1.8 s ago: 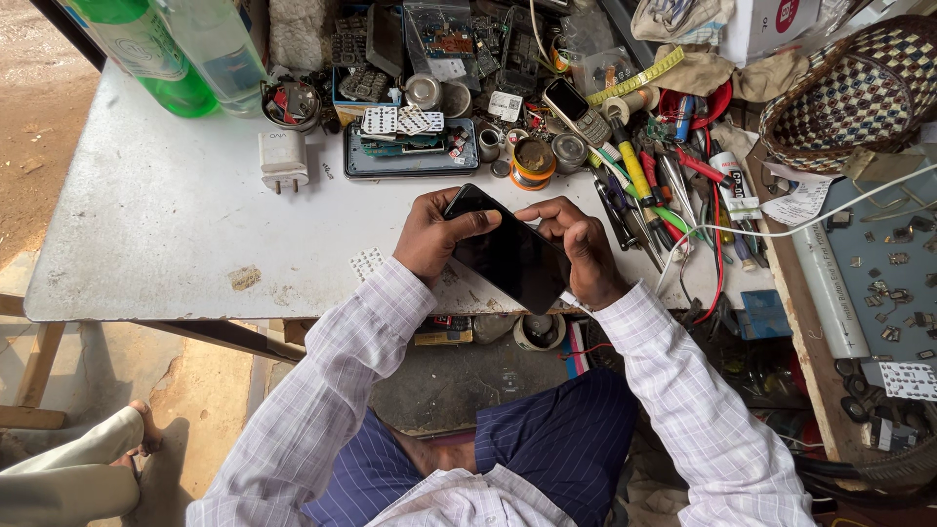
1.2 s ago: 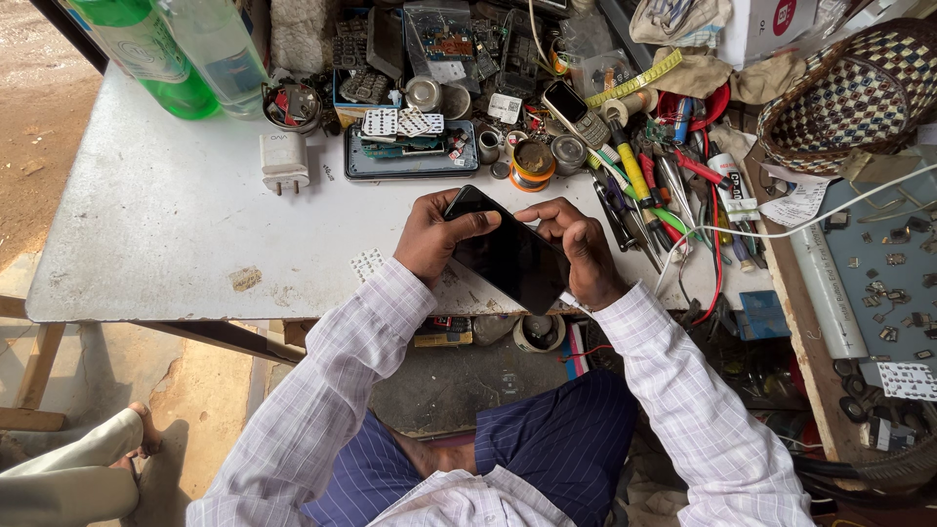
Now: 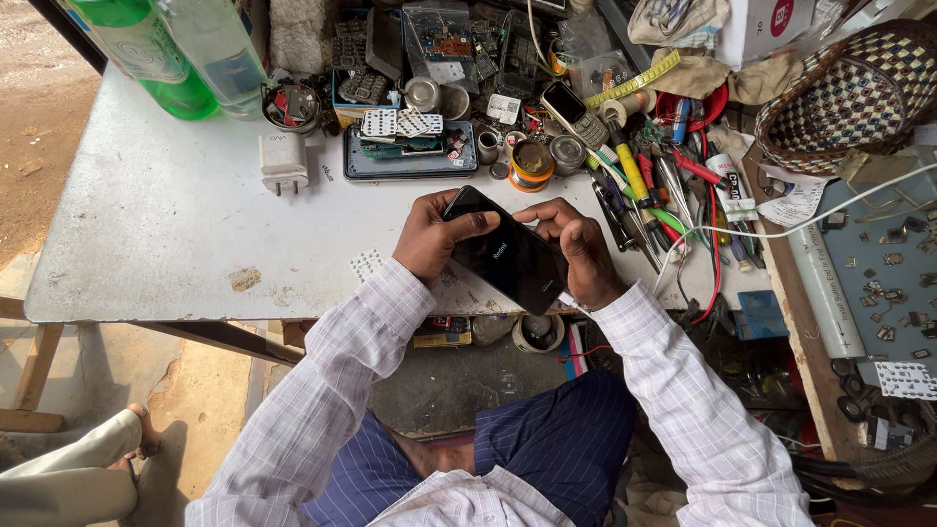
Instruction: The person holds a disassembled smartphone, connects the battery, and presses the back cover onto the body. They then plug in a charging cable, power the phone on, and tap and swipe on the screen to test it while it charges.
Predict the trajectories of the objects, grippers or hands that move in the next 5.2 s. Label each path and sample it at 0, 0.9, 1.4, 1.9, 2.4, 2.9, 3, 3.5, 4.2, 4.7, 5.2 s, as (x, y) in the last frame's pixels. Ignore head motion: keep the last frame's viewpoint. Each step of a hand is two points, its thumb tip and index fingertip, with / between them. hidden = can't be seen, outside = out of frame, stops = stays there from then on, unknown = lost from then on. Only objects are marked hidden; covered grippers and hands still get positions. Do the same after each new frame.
black smartphone: (507, 250) (505, 250) (508, 253) (531, 215) (511, 221) (513, 225) (514, 225) (516, 225) (517, 229) (525, 236) (528, 237)
white charging cable: (672, 249) (672, 249) (675, 258) (683, 262) (673, 270) (668, 269) (669, 269) (663, 274) (678, 267) (711, 261) (711, 261)
left hand: (491, 221)/(490, 219) (489, 219)/(488, 216) (496, 226)/(496, 218) (458, 191)/(514, 190) (465, 210)/(501, 206) (467, 218)/(510, 223) (467, 219)/(511, 224) (469, 219)/(511, 226) (473, 217)/(510, 223) (480, 221)/(519, 229) (487, 224)/(522, 233)
right hand: (581, 224)/(520, 218) (556, 233)/(527, 202) (541, 265)/(536, 256) (567, 234)/(566, 228) (571, 239)/(548, 243) (560, 251)/(547, 244) (561, 251)/(548, 244) (561, 254)/(549, 245) (561, 252)/(561, 223) (544, 168)/(551, 158) (560, 179)/(557, 166)

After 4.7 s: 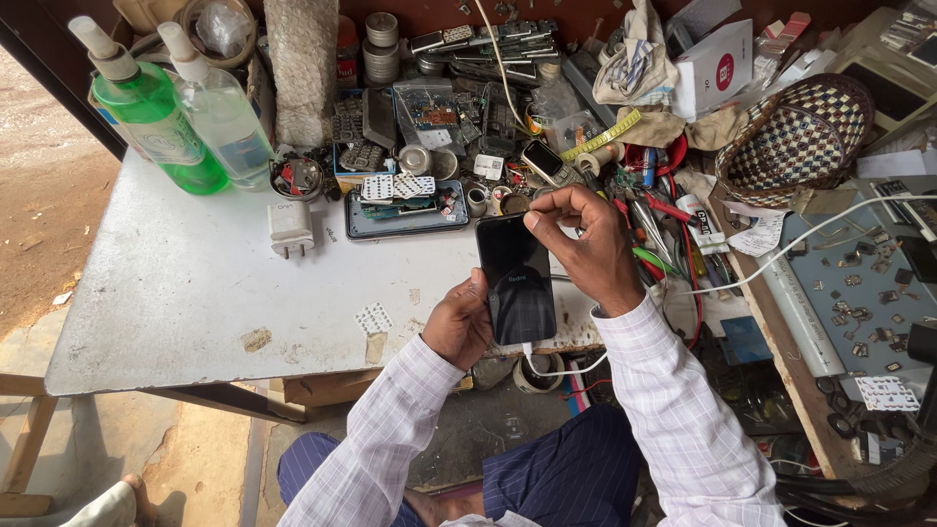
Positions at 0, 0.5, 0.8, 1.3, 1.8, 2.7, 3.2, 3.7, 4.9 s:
right hand: (530, 217)/(536, 208) (545, 226)/(541, 214) (546, 225)/(545, 217) (529, 220)/(537, 215) (538, 221)/(533, 210) (531, 219)/(535, 212) (523, 206)/(539, 182) (512, 197)/(533, 158) (504, 233)/(501, 221)

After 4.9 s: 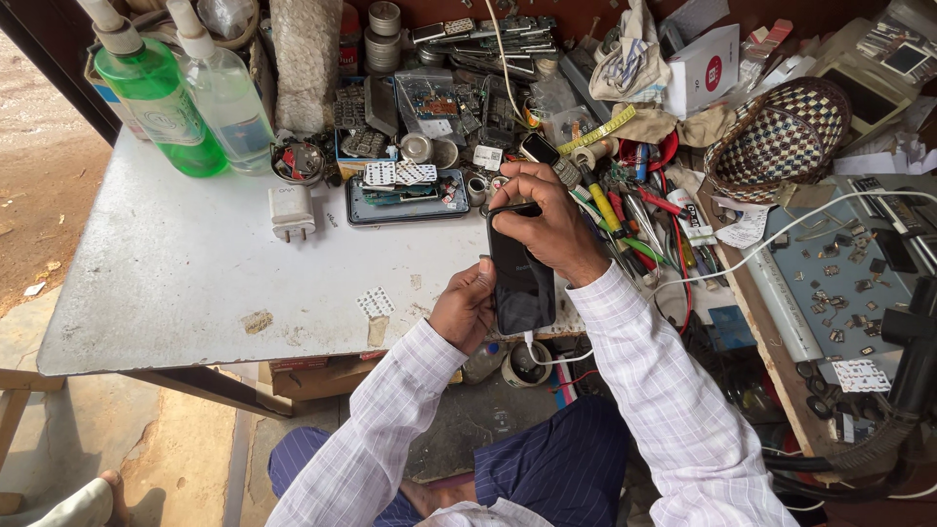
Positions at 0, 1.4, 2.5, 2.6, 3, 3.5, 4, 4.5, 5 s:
black smartphone: (521, 271) (519, 267) (499, 256) stops
white charging cable: (674, 283) (674, 283) (654, 293) (658, 290) (654, 292) (664, 290) (699, 283) (660, 291) (660, 291)
metal tweezers: (563, 264) (563, 264) (563, 264) (563, 264) (556, 266) (550, 269) (604, 285) (555, 249) (560, 254)
left hand: (484, 260)/(517, 267) (479, 260)/(514, 262) (456, 252)/(493, 252) (458, 252)/(498, 253) (457, 251)/(495, 247) (451, 256)/(489, 251) stops
right hand: (502, 223)/(500, 211) (585, 169)/(568, 168) (589, 341)/(537, 331) (607, 322)/(551, 309) (562, 348)/(516, 328) (553, 283)/(560, 268) (592, 237)/(596, 228) (560, 261)/(553, 250) (548, 296)/(541, 284)

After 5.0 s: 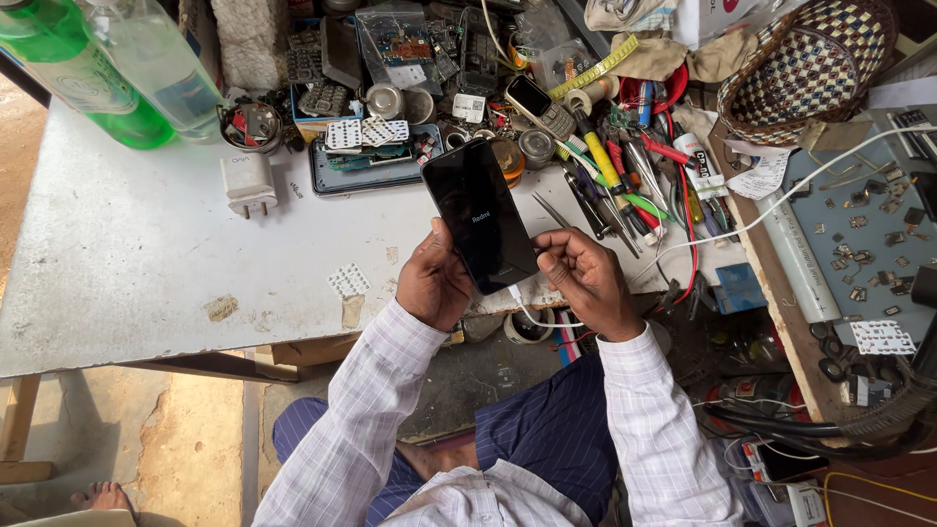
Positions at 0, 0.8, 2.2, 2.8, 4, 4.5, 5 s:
black smartphone: (480, 217) (484, 216) (487, 216) (495, 218) stops
left hand: (432, 219)/(476, 211) (437, 219)/(478, 213) (442, 214)/(481, 210) (447, 219)/(484, 218) (452, 220)/(491, 218) stops
right hand: (542, 259)/(535, 247) (544, 264)/(539, 248) (546, 265)/(542, 251) (543, 272)/(543, 262) (549, 300)/(513, 253) (588, 238)/(577, 241) (563, 230)/(558, 209)

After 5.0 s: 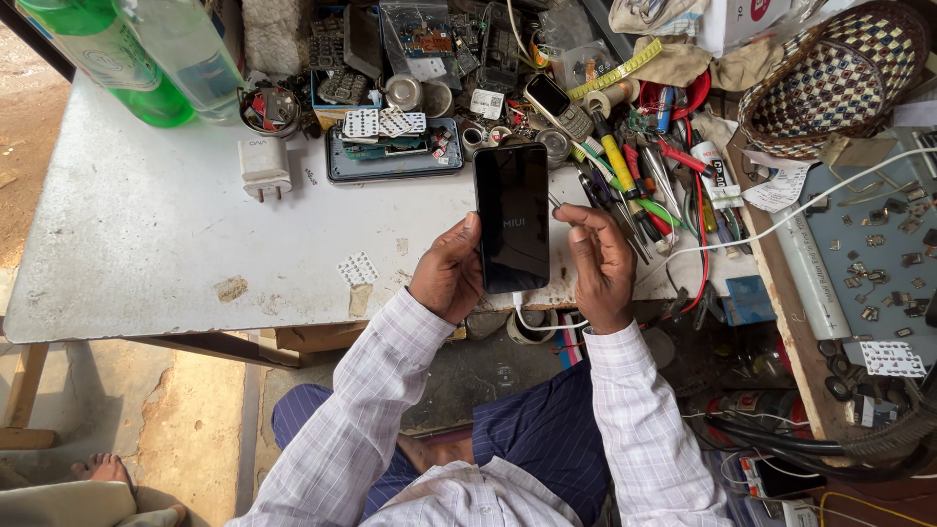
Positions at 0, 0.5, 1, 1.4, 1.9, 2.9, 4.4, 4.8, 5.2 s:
right hand: (574, 231)/(570, 210) (560, 233)/(568, 198) (556, 234)/(562, 198) (560, 233)/(565, 198) (563, 237)/(571, 201) (571, 241)/(583, 205) (580, 297)/(524, 263) (603, 271)/(565, 198) (569, 240)/(570, 226)

